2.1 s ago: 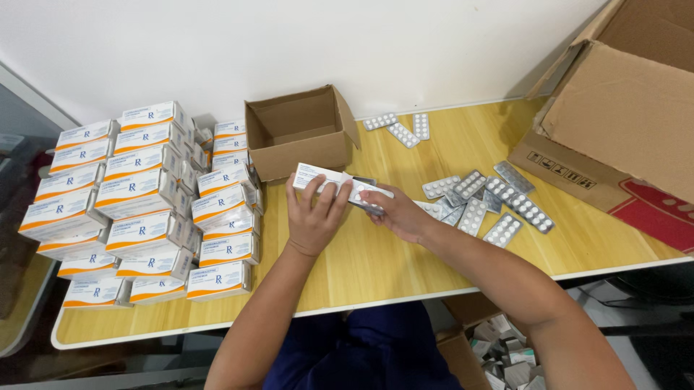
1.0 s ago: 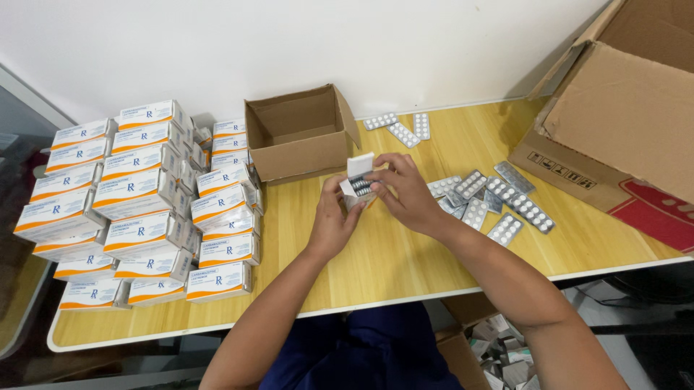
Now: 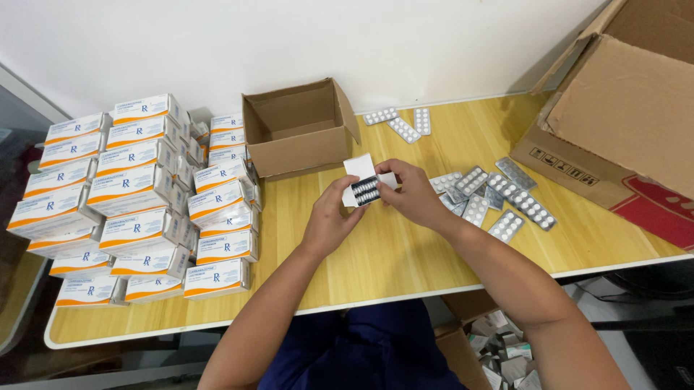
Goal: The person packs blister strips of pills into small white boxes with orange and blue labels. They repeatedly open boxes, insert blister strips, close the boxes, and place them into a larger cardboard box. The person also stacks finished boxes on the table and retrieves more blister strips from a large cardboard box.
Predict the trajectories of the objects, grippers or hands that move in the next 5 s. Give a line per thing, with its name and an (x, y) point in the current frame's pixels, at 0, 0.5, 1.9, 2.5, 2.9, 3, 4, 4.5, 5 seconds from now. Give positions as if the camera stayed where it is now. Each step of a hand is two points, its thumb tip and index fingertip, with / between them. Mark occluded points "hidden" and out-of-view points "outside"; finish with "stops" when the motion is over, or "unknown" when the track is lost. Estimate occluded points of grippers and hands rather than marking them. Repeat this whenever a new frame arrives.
white and orange medicine box: (363, 184) (363, 185) (363, 185) (363, 186) (353, 179) (353, 180) (359, 191) (358, 187) (236, 214)
left hand: (365, 207)/(355, 177) (365, 206)/(354, 180) (364, 207)/(354, 180) (362, 210)/(354, 181) (361, 198)/(331, 177) (360, 198)/(332, 175) (359, 194)/(346, 181) (366, 199)/(346, 174) (243, 236)/(238, 200)
right hand: (378, 185)/(376, 176) (377, 186)/(376, 175) (364, 193)/(374, 177) (356, 199)/(372, 179) (378, 173)/(376, 169) (376, 175)/(368, 178) (367, 185)/(364, 182) (365, 192)/(363, 182) (358, 192)/(353, 182)

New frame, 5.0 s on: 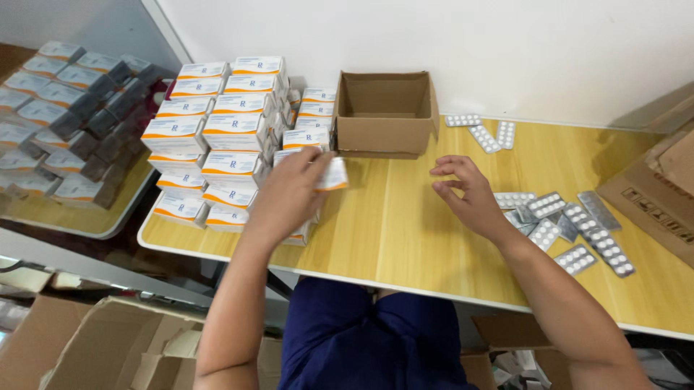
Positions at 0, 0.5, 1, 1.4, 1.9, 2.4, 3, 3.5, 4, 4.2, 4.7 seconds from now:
white and orange medicine box: (323, 173) (299, 189) stops
white and orange medicine box: hidden hidden hidden hidden outside outside (549, 318) (447, 197) (406, 184) (383, 172) (383, 172)
white and orange medicine box: hidden hidden hidden hidden hidden outside (663, 308) (552, 168) (552, 168) (552, 168) (558, 171)
left hand: (321, 196)/(327, 161) (371, 207)/(381, 175) outside outside outside outside (523, 305)/(553, 285) (438, 210)/(441, 187) (422, 207)/(430, 168) (456, 225)/(449, 217) (425, 169)/(430, 163)
right hand: (435, 183)/(432, 173) (470, 179)/(473, 161) outside outside outside outside (644, 345)/(676, 316) (462, 209)/(471, 173) (500, 222)/(504, 208) (490, 217)/(497, 207) (477, 167)/(501, 146)

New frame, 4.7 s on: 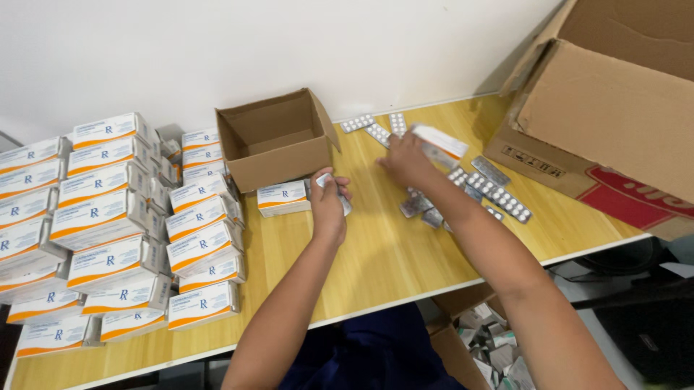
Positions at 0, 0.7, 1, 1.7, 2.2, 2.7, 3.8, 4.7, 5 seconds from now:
white and orange medicine box: (438, 146) (461, 130) stops
stack of blister strips: (334, 193) (336, 183) (341, 191) (342, 185) (341, 187) (341, 187) (345, 195) (354, 193) (354, 196)
silver blister strip of white pills: (357, 124) (357, 124) (357, 124) (386, 174) (396, 148) (373, 156) hidden hidden hidden
silver blister strip of white pills: (378, 134) (408, 161) (413, 165) hidden hidden hidden hidden hidden hidden
left hand: (329, 178)/(332, 170) (340, 178)/(345, 169) (342, 176)/(352, 176) (349, 177)/(357, 175) (349, 177)/(351, 179) (349, 177)/(351, 179) (346, 184)/(344, 172) (368, 190)/(357, 177) (357, 185)/(354, 178)
right hand: (375, 160)/(389, 135) (415, 171)/(400, 142) (416, 174)/(420, 149) (385, 175)/(387, 149) (381, 180)/(390, 145) (375, 172)/(385, 155) (411, 170)/(429, 155) (401, 197)/(398, 185) (416, 213)/(410, 197)

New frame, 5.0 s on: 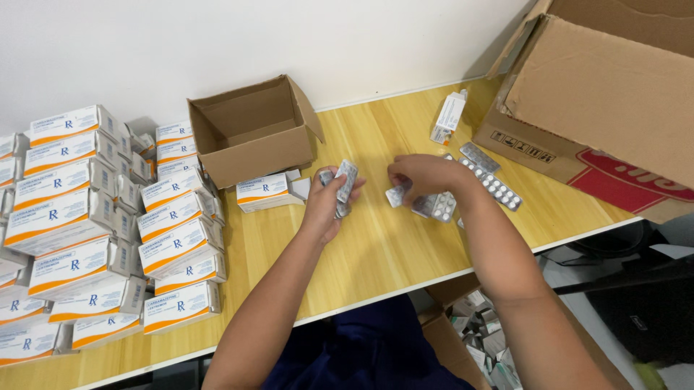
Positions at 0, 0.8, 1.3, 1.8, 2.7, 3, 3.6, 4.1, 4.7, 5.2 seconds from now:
stack of blister strips: (340, 187) (343, 188) (330, 185) (326, 185) (332, 188) (332, 187) (343, 195) (351, 187) stops
silver blister strip of white pills: (424, 205) (424, 205) (424, 205) (424, 205) (424, 205) (424, 205) (424, 205) (424, 205) (393, 192) hidden
silver blister strip of white pills: hidden (398, 174) (398, 174) (388, 175) (415, 150) hidden hidden hidden hidden hidden
left hand: (343, 176)/(339, 168) (354, 183)/(347, 159) (346, 169)/(330, 159) (333, 165)/(326, 156) (338, 166)/(329, 162) (336, 164)/(327, 157) (345, 167)/(328, 155) (357, 175)/(360, 176) (360, 182)/(363, 179) (364, 181)/(365, 175)
right hand: (404, 203)/(398, 186) (406, 168)/(395, 147) (377, 160)/(374, 161) (395, 181)/(398, 164) (416, 155)/(419, 147) (343, 186)/(345, 176) (344, 226)/(327, 169) (365, 225)/(340, 150) (398, 179)/(399, 172) (439, 208)/(423, 168)

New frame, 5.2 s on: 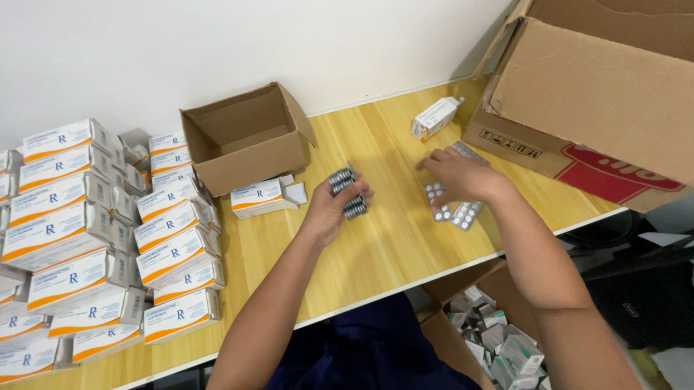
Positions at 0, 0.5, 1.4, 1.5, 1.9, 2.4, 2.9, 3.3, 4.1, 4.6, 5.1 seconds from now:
stack of blister strips: (348, 193) (343, 190) (345, 196) (344, 195) (336, 188) stops
silver blister strip of white pills: (438, 202) (388, 144) hidden hidden hidden hidden hidden hidden hidden hidden hidden
left hand: (358, 183)/(359, 177) (349, 178)/(351, 175) (356, 185)/(358, 176) (356, 184)/(355, 176) (346, 177)/(337, 174) (346, 177)/(338, 172) (348, 178)/(339, 172) (347, 178)/(338, 171) stops
right hand: (433, 207)/(416, 168) (389, 149)/(388, 141) (358, 229)/(335, 165) (359, 229)/(336, 163) (352, 192)/(350, 180) (356, 189)/(353, 178) (351, 199)/(353, 179) (355, 192)/(356, 178) (350, 195)/(355, 176) (347, 203)/(353, 173) (342, 215)/(344, 175)

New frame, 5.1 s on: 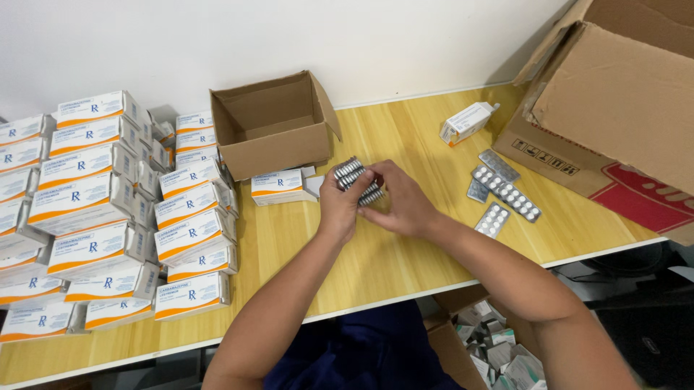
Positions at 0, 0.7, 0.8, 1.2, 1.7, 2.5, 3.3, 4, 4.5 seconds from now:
white and orange medicine box: (279, 186) (293, 190) (310, 190) (303, 178) (307, 183) (339, 179) (343, 180) (349, 185) (349, 189)
stack of blister strips: (358, 181) (379, 166) (370, 175) (347, 177) (349, 184) (338, 180) (344, 179) (351, 192) (351, 198)
left hand: (366, 173)/(358, 167) (289, 193)/(290, 177) (298, 201)/(300, 177) (319, 191)/(296, 161) (317, 187)/(305, 159) (358, 194)/(328, 167) (354, 193)/(324, 167) (354, 207)/(344, 169) (356, 209)/(349, 174)
right hand: (363, 211)/(369, 171) (383, 173)/(383, 159) (378, 181)/(374, 166) (368, 182)/(352, 162) (360, 185)/(353, 173) (355, 194)/(345, 175) (363, 179)/(366, 159) (366, 183)/(367, 167) (362, 188)/(365, 171)

